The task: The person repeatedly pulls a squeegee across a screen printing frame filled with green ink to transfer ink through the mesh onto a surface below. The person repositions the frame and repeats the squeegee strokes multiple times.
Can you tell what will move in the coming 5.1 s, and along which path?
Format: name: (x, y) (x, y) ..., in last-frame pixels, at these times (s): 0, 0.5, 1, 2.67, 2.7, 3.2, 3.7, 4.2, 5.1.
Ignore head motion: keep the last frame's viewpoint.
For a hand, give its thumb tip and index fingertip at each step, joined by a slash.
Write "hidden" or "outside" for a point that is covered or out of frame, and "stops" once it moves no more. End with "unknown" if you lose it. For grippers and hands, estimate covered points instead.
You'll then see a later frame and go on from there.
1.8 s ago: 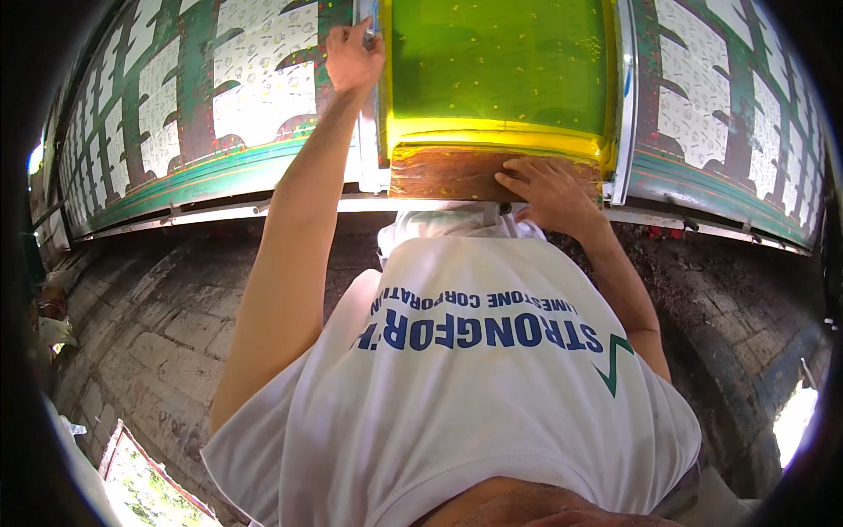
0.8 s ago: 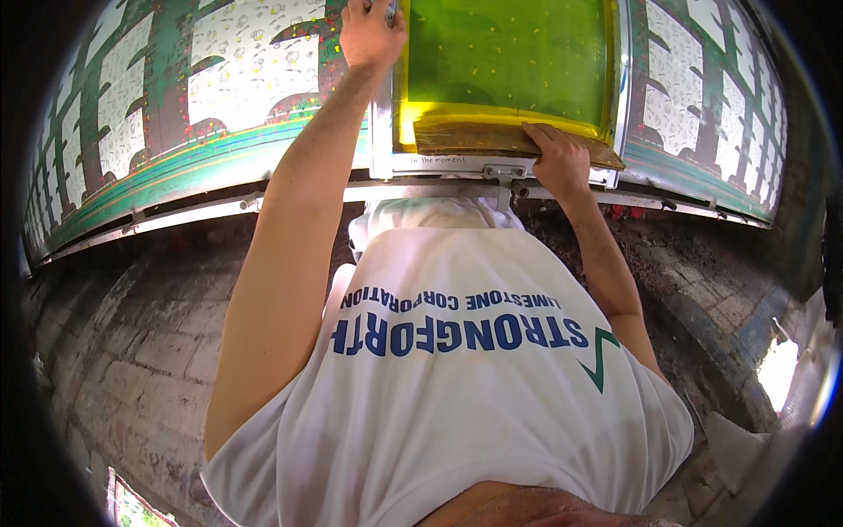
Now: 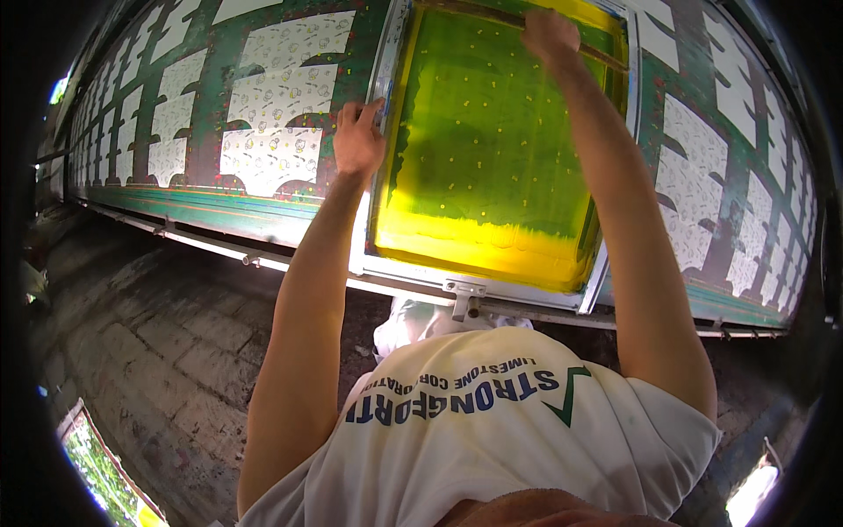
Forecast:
screen printing frame with yellow-green mesh: (490, 132) (493, 122) (494, 133) (486, 128) (484, 130) (493, 141) (504, 143) (604, 168) (667, 201)
wooden squeegee: (524, 22) (537, 7) (519, 52) (471, 285) (471, 286) (435, 243) stops
left hand: (369, 123)/(381, 99) (363, 125)/(376, 103) (366, 121)/(378, 99) (368, 107)/(364, 90) (367, 109)/(362, 91) (364, 108)/(359, 91) (357, 109)/(352, 93) (464, 100)/(459, 79) (584, 154)/(583, 138)
right hand: (531, 32)/(534, 27) (542, 5)/(547, 1) (537, 61)/(538, 56) (512, 296)/(518, 271) (524, 293)/(532, 273) (583, 232)/(602, 222) (594, 240)/(612, 233) (670, 248)/(683, 233) (697, 266)/(710, 254)

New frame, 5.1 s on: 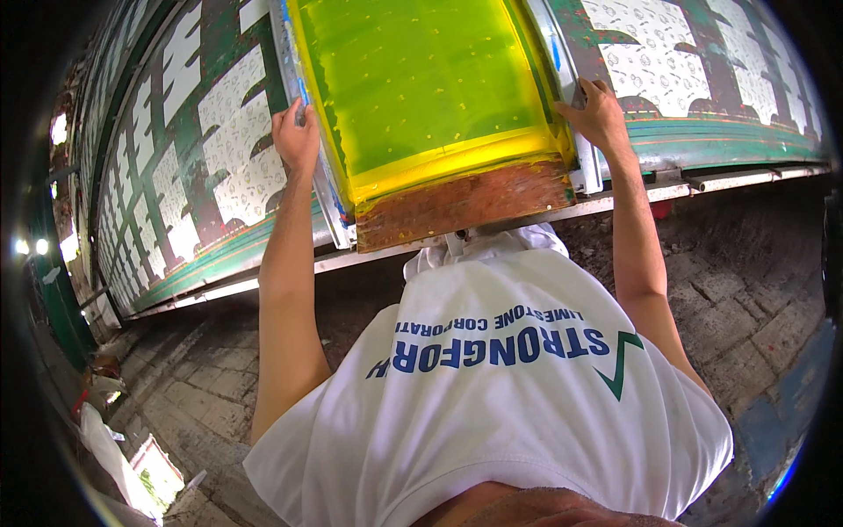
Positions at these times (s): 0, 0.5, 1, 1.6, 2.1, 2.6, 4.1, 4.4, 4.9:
screen printing frame with yellow-green mesh: (421, 69) (432, 81) (422, 66) (409, 67) (406, 69) (407, 65) (431, 69) (434, 75) (423, 70)
wooden squeegee: (464, 203) (467, 202) (480, 170) (473, 138) outside outside (476, 167) (470, 197) (460, 201)
left hand: (309, 109)/(299, 100) (320, 102)/(309, 94) (327, 96)/(316, 88) (330, 95)/(320, 88) (321, 103)/(314, 99) (316, 107)/(310, 102) (326, 92)/(312, 84) (317, 98)/(305, 90) (307, 106)/(295, 99)
right hand: (560, 104)/(582, 77) (488, 219)/(463, 193) (489, 175)/(468, 162) (485, 142)/(457, 125) outside outside (483, 175)/(465, 165) (486, 215)/(459, 191) (592, 124)/(607, 130)

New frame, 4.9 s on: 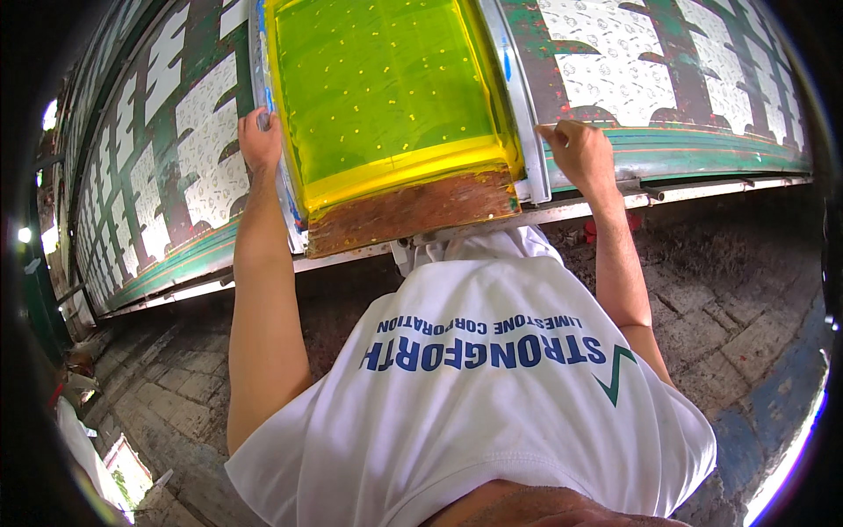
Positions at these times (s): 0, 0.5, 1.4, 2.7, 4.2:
screen printing frame with yellow-green mesh: (385, 82) (384, 83) (486, 47) (571, 55) (595, 52)
wooden squeegee: (411, 212) (411, 212) (411, 212) (411, 212) (622, 122)
left hand: (272, 114)/(262, 107) (274, 116)/(263, 110) (327, 68)/(314, 58) (479, 49)/(465, 30) (498, 37)/(492, 24)
right hand: (542, 134)/(559, 141) (508, 113)/(533, 106) (617, 98)/(630, 77) (680, 130)/(689, 101) (644, 128)/(630, 114)

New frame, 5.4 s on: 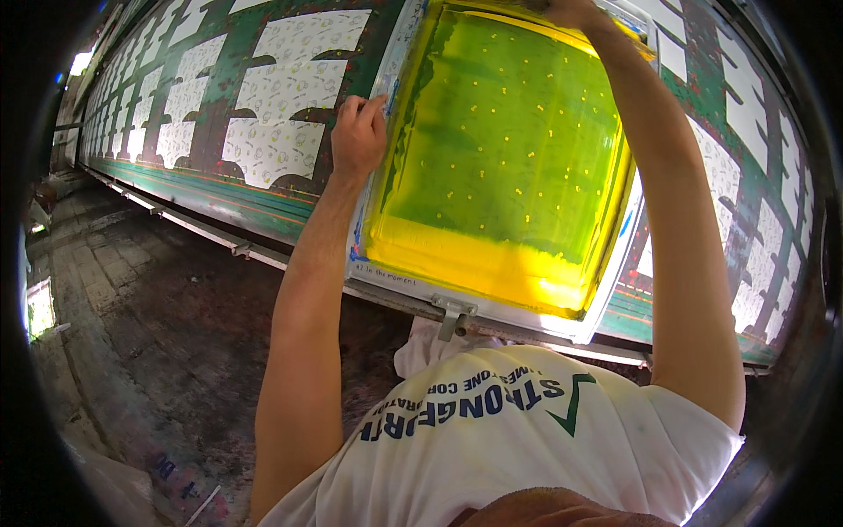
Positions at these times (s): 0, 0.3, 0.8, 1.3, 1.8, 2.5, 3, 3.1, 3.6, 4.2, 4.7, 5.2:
screen printing frame with yellow-green mesh: (503, 145) (503, 151) (508, 138) (512, 155) (506, 151) (491, 138) (512, 162) (513, 160) (604, 176) (680, 219) (681, 224) (664, 220)
wooden squeegee: (556, 13) (533, 58) (497, 225) (491, 255) (475, 290) (478, 301) (478, 301) (478, 301) (478, 301) (478, 301) (478, 301) (623, 323)
left hand: (378, 110)/(385, 96) (382, 108)/(388, 94) (390, 99)/(395, 88) (404, 101)/(398, 83) (386, 102)/(383, 85) (372, 102)/(369, 86) (377, 107)/(372, 89) (374, 108)/(370, 89) (440, 94)/(439, 70) (592, 164)/(595, 142) (598, 173)/(600, 152) (605, 175)/(605, 156)
right hand: (532, 7)/(554, 10) (541, 62)/(536, 53) (513, 231)/(508, 220) (507, 266)/(497, 247) (475, 314)/(471, 280) (627, 282)/(640, 259) (595, 259)/(622, 242) (599, 262)/(626, 244) (668, 279)/(686, 264) (706, 298)/(719, 285) (704, 300)/(719, 287) (669, 349)/(681, 325)

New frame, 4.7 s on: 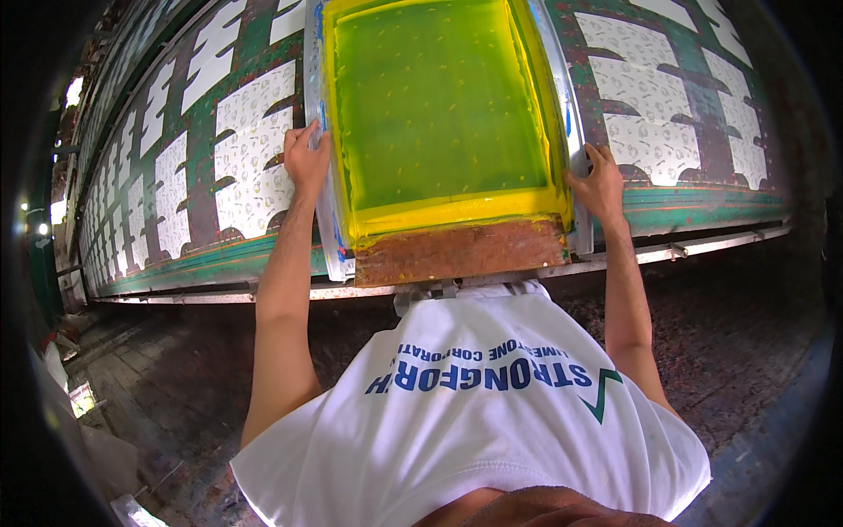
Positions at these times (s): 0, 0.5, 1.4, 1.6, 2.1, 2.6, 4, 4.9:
screen printing frame with yellow-green mesh: (441, 112) (441, 122) (436, 124) (433, 121) (431, 120) (433, 123) (438, 130) (448, 114)
wooden squeegee: (461, 252) (459, 250) (485, 227) (479, 221) (446, 65) (426, 17) (468, 83) (472, 227)
left hand: (327, 135)/(317, 121) (336, 132)/(327, 119) (345, 125)/(334, 114) (342, 124)/(334, 114) (330, 129)/(330, 120) (320, 135)/(322, 125) (322, 133)/(323, 125) (341, 125)/(328, 114)
right hand: (570, 171)/(589, 145) (496, 249)/(490, 212) (498, 233)/(476, 214) (493, 225)/(472, 205) (449, 74)/(447, 62) (423, 19)/(424, 13) (466, 88)/(470, 84) (493, 229)/(479, 217)

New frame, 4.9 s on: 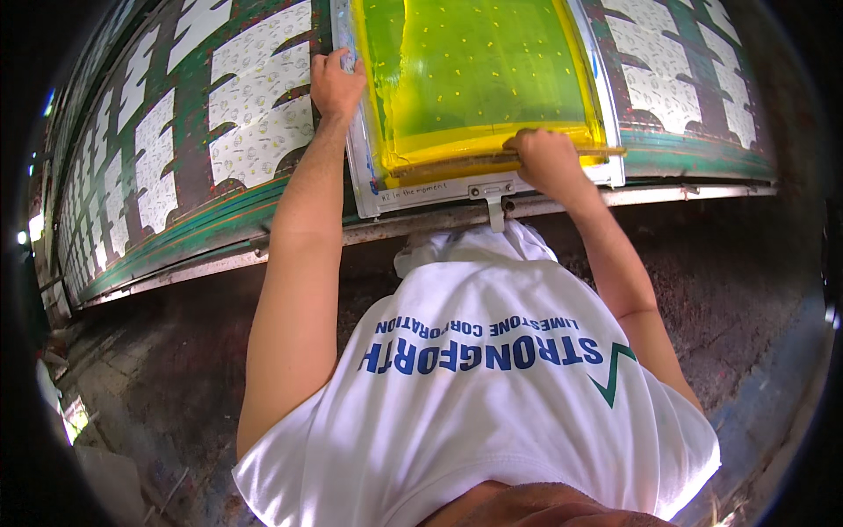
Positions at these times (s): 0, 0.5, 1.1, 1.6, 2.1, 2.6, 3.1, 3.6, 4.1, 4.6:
screen printing frame with yellow-green mesh: (474, 55) (465, 48) (479, 42) (486, 34) (618, 44) (651, 60) (650, 65) (634, 65) (636, 70) (642, 72)
wooden squeegee: (507, 161) (501, 181) (507, 185) (507, 185) (507, 185) (507, 185) (507, 185) (646, 178) (662, 155) (666, 150)
left hand: (361, 62)/(345, 52) (350, 66)/(338, 57) (341, 70)/(326, 62) (335, 69)/(310, 62) (496, 28)/(471, 8) (562, 42)/(544, 27) (557, 48)/(546, 36) (563, 47)/(554, 36) (566, 44)/(552, 32) (570, 44)/(556, 32)
right hand: (531, 161)/(516, 150) (548, 187)/(542, 148) (586, 126)/(602, 104) (607, 118)/(619, 95) (693, 124)/(698, 109) (705, 139)/(709, 125) (707, 137)/(713, 125) (689, 187)/(679, 163) (688, 163)/(680, 147) (682, 156)/(676, 138)

